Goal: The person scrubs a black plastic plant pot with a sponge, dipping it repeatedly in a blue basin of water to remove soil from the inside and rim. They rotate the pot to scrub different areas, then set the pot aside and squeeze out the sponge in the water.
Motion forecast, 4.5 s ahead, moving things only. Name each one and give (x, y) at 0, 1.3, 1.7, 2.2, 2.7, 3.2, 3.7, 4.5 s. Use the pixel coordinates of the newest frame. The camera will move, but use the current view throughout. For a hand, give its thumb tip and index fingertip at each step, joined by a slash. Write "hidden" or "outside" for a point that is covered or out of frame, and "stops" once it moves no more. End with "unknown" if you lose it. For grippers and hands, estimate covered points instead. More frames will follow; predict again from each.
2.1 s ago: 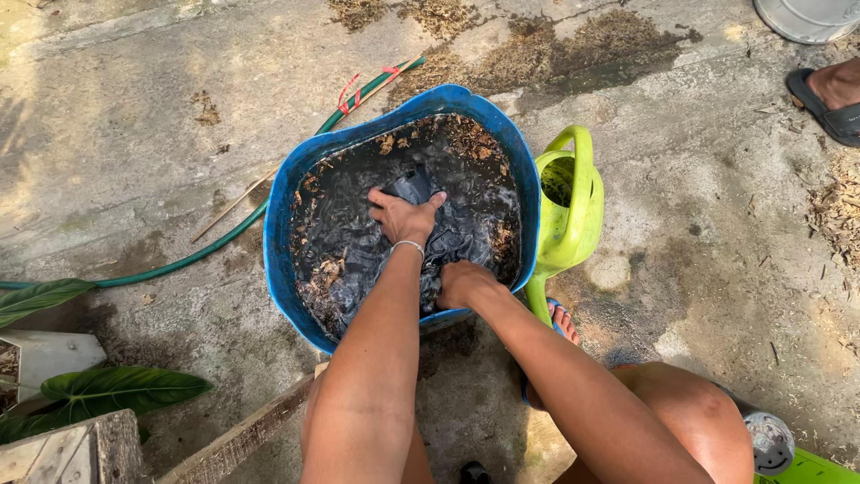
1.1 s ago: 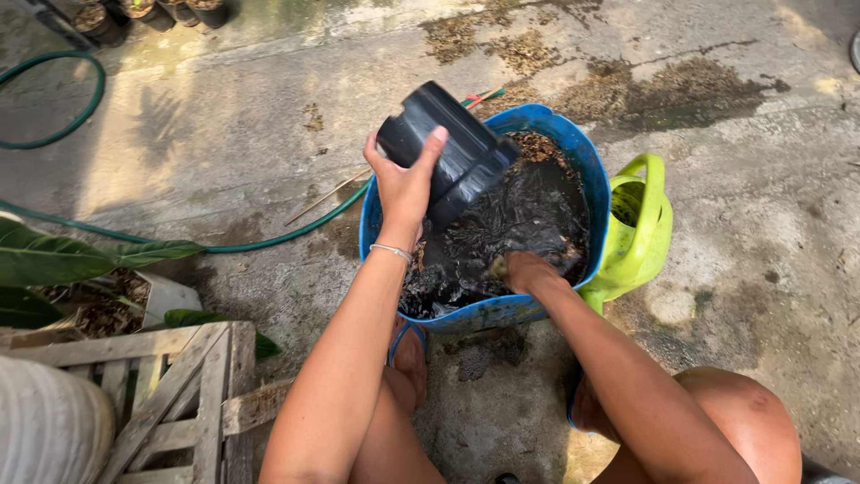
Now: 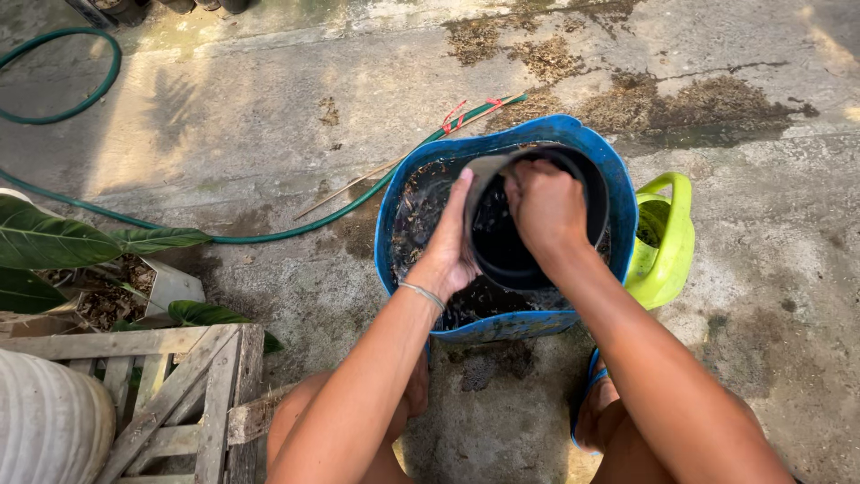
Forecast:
black plastic plant pot: (532, 215) (536, 230) (542, 233) (532, 238) (527, 229) (533, 231) (535, 224) (539, 224)
small yellowish sponge: (512, 169) hidden hidden (495, 210) (494, 183) (497, 189) hidden hidden
left hand: (465, 175)/(504, 190) (476, 181)/(508, 196) (481, 183)/(513, 199) (474, 185)/(505, 198) (464, 176)/(503, 186) (471, 178)/(505, 195) stops
right hand: (514, 183)/(520, 181) (497, 217)/(502, 214) (510, 205)/(510, 204) (491, 202)/(486, 189) (501, 196)/(490, 190) (518, 206)/(513, 198) (506, 222)/(507, 222) (520, 202)/(524, 200)

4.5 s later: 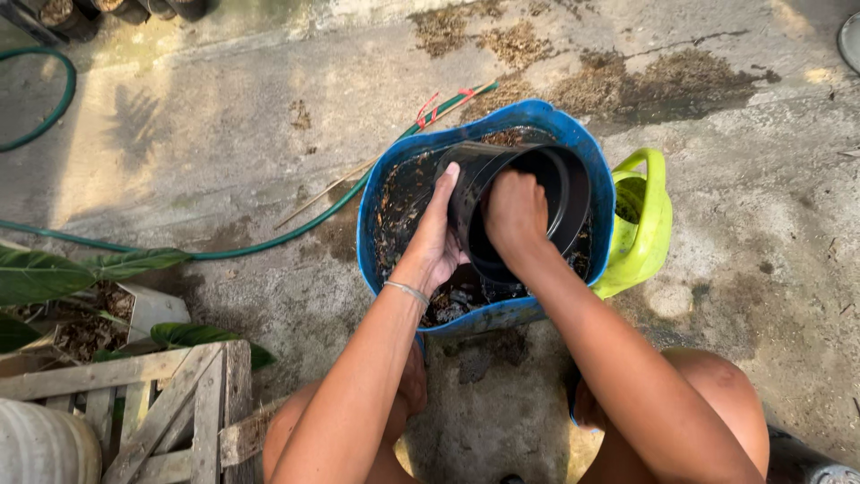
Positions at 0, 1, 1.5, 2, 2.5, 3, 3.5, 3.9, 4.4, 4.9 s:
black plastic plant pot: (517, 211) (520, 214) (517, 213) (513, 212) (502, 200) (509, 207) (503, 197) stops
left hand: (450, 169)/(485, 182) (453, 172)/(487, 187) (453, 174)/(485, 189) (444, 171)/(478, 181) (444, 170)/(477, 188) (447, 170)/(479, 184) (432, 162)/(470, 168) (444, 168)/(473, 179) (441, 160)/(474, 169) (433, 161)/(462, 163)
right hand: (498, 191)/(502, 188) (498, 193)/(501, 189) (496, 192)/(498, 188) (498, 199)/(499, 199) (489, 193)/(485, 189) (491, 212)/(491, 208) (487, 200)/(487, 197) (475, 208)/(478, 195) (501, 192)/(499, 183) (474, 207)/(463, 189)

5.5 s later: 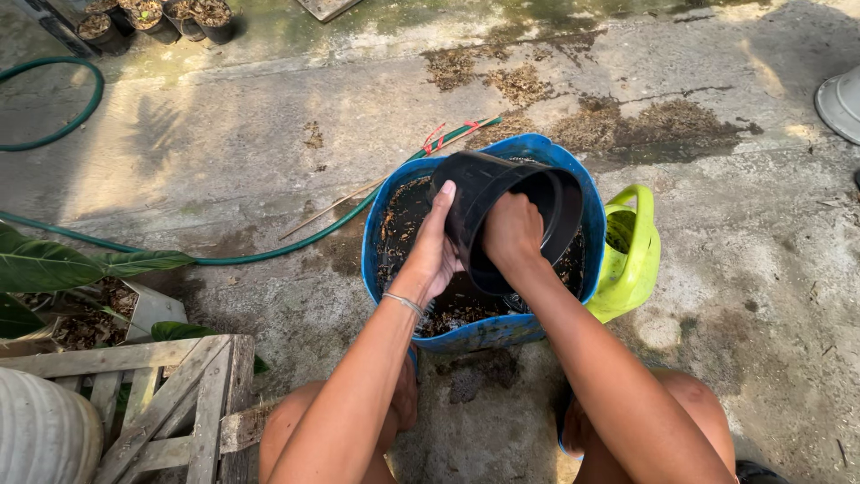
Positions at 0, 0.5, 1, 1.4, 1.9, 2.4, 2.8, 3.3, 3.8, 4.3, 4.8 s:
black plastic plant pot: (508, 215) (511, 204) (512, 202) (497, 205) (521, 213) (517, 213) (512, 221) (513, 226) (436, 205) (442, 257) (449, 268)
small yellowish sponge: hidden hidden hidden (482, 215) (486, 213) (490, 210) (493, 223) (497, 236) (500, 247) hidden hidden
left hand: (446, 189)/(478, 199) (456, 180)/(460, 198) (459, 185)/(455, 189) (438, 177)/(467, 184) (457, 182)/(481, 188) (447, 178)/(486, 183) (438, 181)/(481, 188) (444, 181)/(480, 191) (438, 191)/(378, 196) (463, 245)/(401, 238) (474, 250)/(415, 257)
right hand: (492, 219)/(495, 217) (506, 208)/(513, 202) (485, 208)/(490, 207) (494, 217)/(503, 212) (493, 213)/(503, 209) (499, 202)/(494, 205) (480, 220)/(469, 218) (466, 226)/(467, 221) (511, 244)/(511, 246) (489, 290)/(498, 287) (485, 312)/(501, 304)

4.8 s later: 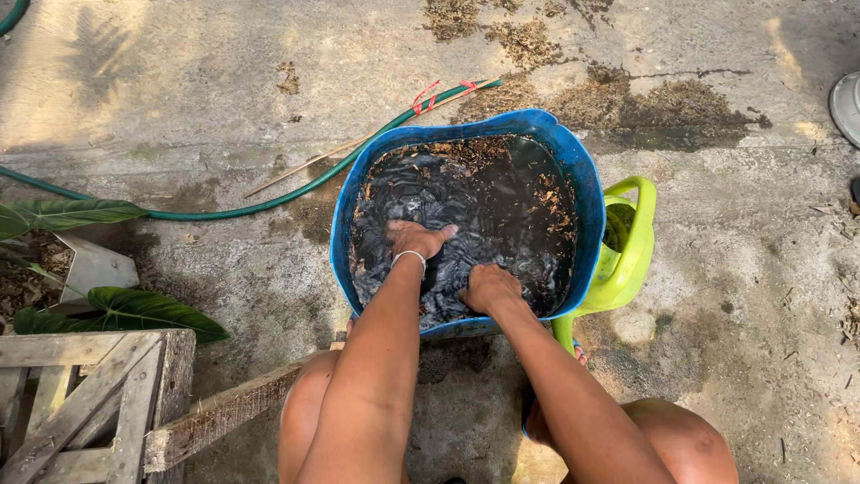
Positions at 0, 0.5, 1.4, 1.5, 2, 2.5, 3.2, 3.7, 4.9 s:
black plastic plant pot: (430, 242) (438, 232) (443, 163) (440, 166) (456, 172) (484, 190) (483, 197) (468, 189) (487, 194)
small yellowish sponge: hidden hidden (503, 213) (517, 201) (534, 168) hidden hidden (450, 237) (466, 191)
left hand: (458, 226)/(394, 226) (463, 221)/(401, 208) (384, 121)/(417, 130) (368, 121)/(419, 128) (379, 126)/(432, 132) (446, 151)/(468, 166) (437, 153)/(466, 168) (419, 144)/(451, 155) (411, 147)/(463, 146)
right hand: (463, 293)/(480, 284) (479, 288)/(482, 280) (497, 230)/(503, 210) (511, 215)/(520, 193) (522, 167)/(529, 151) (461, 196)/(461, 171) (480, 199)/(476, 179) (469, 241)/(455, 229) (477, 203)/(476, 180)

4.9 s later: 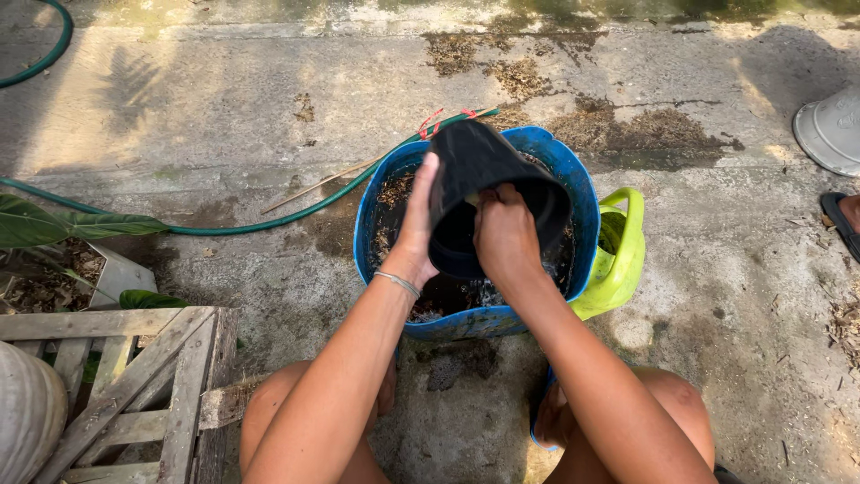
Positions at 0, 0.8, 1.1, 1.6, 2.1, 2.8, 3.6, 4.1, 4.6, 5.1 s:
black plastic plant pot: (494, 198) (490, 210) (503, 219) (502, 214) (504, 216) (509, 220) (506, 214) (513, 208) (509, 214) (512, 204)
small yellowish sponge: (474, 199) (461, 174) (471, 175) (487, 176) (486, 191) (495, 188) (494, 184) hidden hidden hidden
left hand: (430, 156)/(472, 158) (427, 168)/(476, 182) (438, 170)/(479, 190) (437, 166)/(483, 187) (441, 167)/(479, 186) (451, 170)/(483, 192) (446, 163)/(480, 192) (449, 166)/(482, 183) (447, 166)/(484, 191) (447, 163)/(481, 182)
right hand: (485, 209)/(483, 189) (475, 174)/(471, 172) (457, 213)/(448, 211) (494, 186)/(493, 180) (482, 200)/(489, 211) (487, 199)/(489, 196) (490, 186)/(485, 190) (494, 196)/(496, 191) (496, 184)/(494, 191) (494, 187)/(491, 178)

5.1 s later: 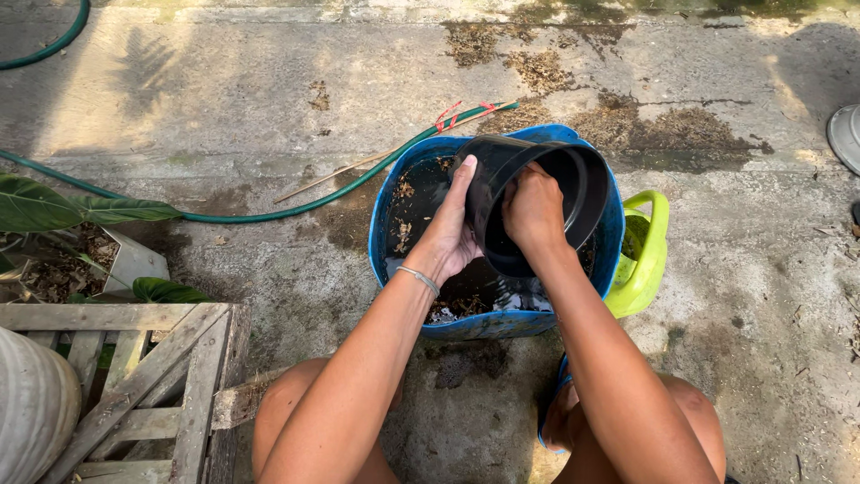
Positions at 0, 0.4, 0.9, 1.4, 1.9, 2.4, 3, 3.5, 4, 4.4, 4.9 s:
black plastic plant pot: (535, 204) (533, 210) (532, 204) (526, 209) (451, 208) (459, 244) (455, 256) (458, 238) (459, 202) (478, 166) (507, 167)
small yellowish sponge: hidden hidden hidden hidden (489, 263) hidden hidden hidden hidden hidden (551, 181)
left hand: (470, 159)/(502, 180) (479, 161)/(496, 193) (470, 157)/(497, 178) (474, 163)/(476, 184) (460, 194)/(391, 190) (470, 220)/(410, 235) (475, 230)/(404, 247) (477, 231)/(406, 236) (482, 210)/(411, 184) (495, 208)/(429, 139) (499, 221)/(473, 134)
right hand: (516, 185)/(513, 175) (513, 219)/(517, 215) (487, 224)/(494, 215) (491, 225)/(494, 204) (505, 269)/(495, 260) (491, 288)/(505, 273) (493, 296)/(499, 277) (487, 278)/(509, 271) (502, 238)/(506, 257) (516, 224)/(516, 249) (517, 181)/(567, 136)

